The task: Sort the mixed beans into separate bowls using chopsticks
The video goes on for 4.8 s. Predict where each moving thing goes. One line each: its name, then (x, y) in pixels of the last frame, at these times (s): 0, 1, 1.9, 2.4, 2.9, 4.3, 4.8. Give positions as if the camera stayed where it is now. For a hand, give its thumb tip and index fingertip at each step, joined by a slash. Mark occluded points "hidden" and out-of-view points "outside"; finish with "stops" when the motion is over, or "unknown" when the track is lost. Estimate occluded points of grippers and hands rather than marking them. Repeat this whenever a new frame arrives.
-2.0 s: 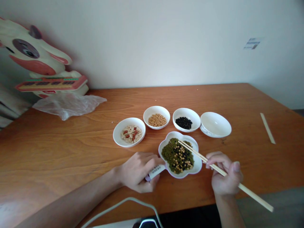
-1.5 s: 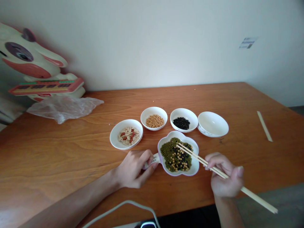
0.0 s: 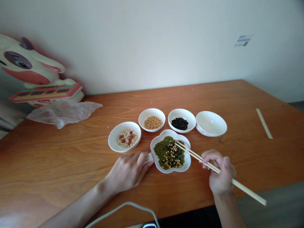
pair of wooden chopsticks: (220, 172) (219, 172) (212, 163) (207, 168) (206, 167) (209, 169) (192, 154)
left hand: (149, 163)/(147, 159) (157, 171)/(156, 162) (155, 176)/(145, 181) (154, 175)/(143, 182) (157, 170)/(155, 173) stops
right hand: (227, 159)/(204, 165) (226, 160)/(204, 166) (215, 150)/(196, 157) (207, 155)/(193, 161) (204, 154)/(192, 160) (214, 156)/(192, 157) (194, 142)/(179, 146)

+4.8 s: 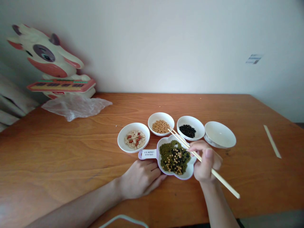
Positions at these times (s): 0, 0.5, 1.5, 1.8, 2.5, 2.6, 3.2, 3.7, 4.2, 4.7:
pair of wooden chopsticks: (204, 163) (227, 191) (218, 183) (221, 178) (207, 147) (206, 148) (218, 183) (213, 179) stops
right hand: (207, 151)/(190, 153) (249, 186)/(209, 180) (233, 174)/(202, 174) (237, 168)/(201, 166) (218, 139)/(194, 142) (213, 139)/(192, 142) (231, 174)/(202, 175) (222, 168)/(198, 171) (223, 170)/(200, 176) (220, 168)/(199, 175)

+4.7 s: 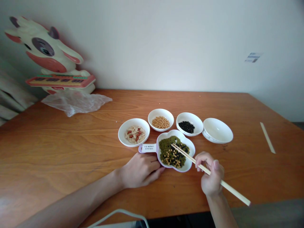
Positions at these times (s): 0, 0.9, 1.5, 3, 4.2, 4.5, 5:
pair of wooden chopsticks: (210, 174) (211, 176) (212, 174) (213, 172) (221, 182) (226, 187) (229, 191)
right hand: (216, 161)/(197, 168) (214, 163)/(196, 171) (219, 163)/(196, 169) (240, 181)/(200, 167) (246, 183)/(210, 178) (243, 180)/(210, 177) (244, 182)/(211, 181)

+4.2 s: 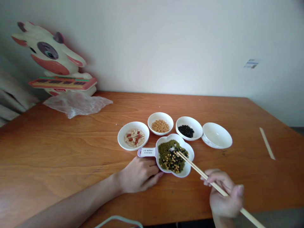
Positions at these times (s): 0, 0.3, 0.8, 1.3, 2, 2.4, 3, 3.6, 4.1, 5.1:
pair of wooden chopsticks: (220, 189) (225, 194) (227, 199) (224, 156) (220, 155) (223, 157) (233, 164) (233, 162) (228, 160) (227, 160)
right hand: (245, 191)/(208, 184) (242, 188)/(209, 184) (242, 190)/(210, 188) (230, 136)/(206, 158) (224, 139)/(205, 159) (232, 139)/(208, 157) (238, 147)/(212, 166) (229, 145)/(206, 162) (219, 142)/(208, 162) (229, 142)/(207, 162)

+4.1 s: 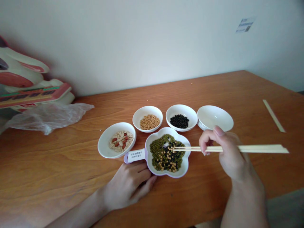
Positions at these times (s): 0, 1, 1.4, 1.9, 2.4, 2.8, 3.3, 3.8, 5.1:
pair of wooden chopsticks: (230, 149) (229, 148) (223, 149) (220, 149) (222, 149) (223, 149) (225, 148) (233, 149) (202, 118)
left hand: (153, 178)/(152, 183) (153, 178)/(151, 184) (153, 178)/(151, 184) (153, 178)/(150, 184) (153, 177)/(151, 183) (153, 177)/(152, 183) (153, 177)/(152, 183) (153, 178)/(152, 184) (157, 178)/(156, 178)
right hand: (216, 128)/(206, 154) (228, 126)/(205, 154) (216, 127)/(200, 154) (212, 128)/(198, 155) (214, 128)/(199, 155) (215, 128)/(200, 155) (214, 127)/(200, 153) (234, 125)/(207, 151) (177, 101)/(181, 135)

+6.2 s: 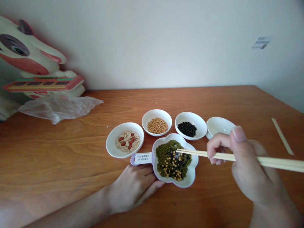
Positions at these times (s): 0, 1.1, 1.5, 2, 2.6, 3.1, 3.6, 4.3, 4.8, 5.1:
pair of wooden chopsticks: (240, 158) (244, 164) (238, 162) (236, 160) (237, 174) (240, 165) (243, 170) (229, 163) (222, 161) (235, 168)
right hand: (235, 134)/(211, 162) (223, 141)/(211, 164) (215, 140)/(209, 163) (220, 137)/(209, 162) (261, 155)/(201, 152) (270, 145)/(207, 152) (235, 146)/(207, 168) (212, 140)/(199, 163) (204, 139)/(196, 162) (223, 141)/(202, 165)

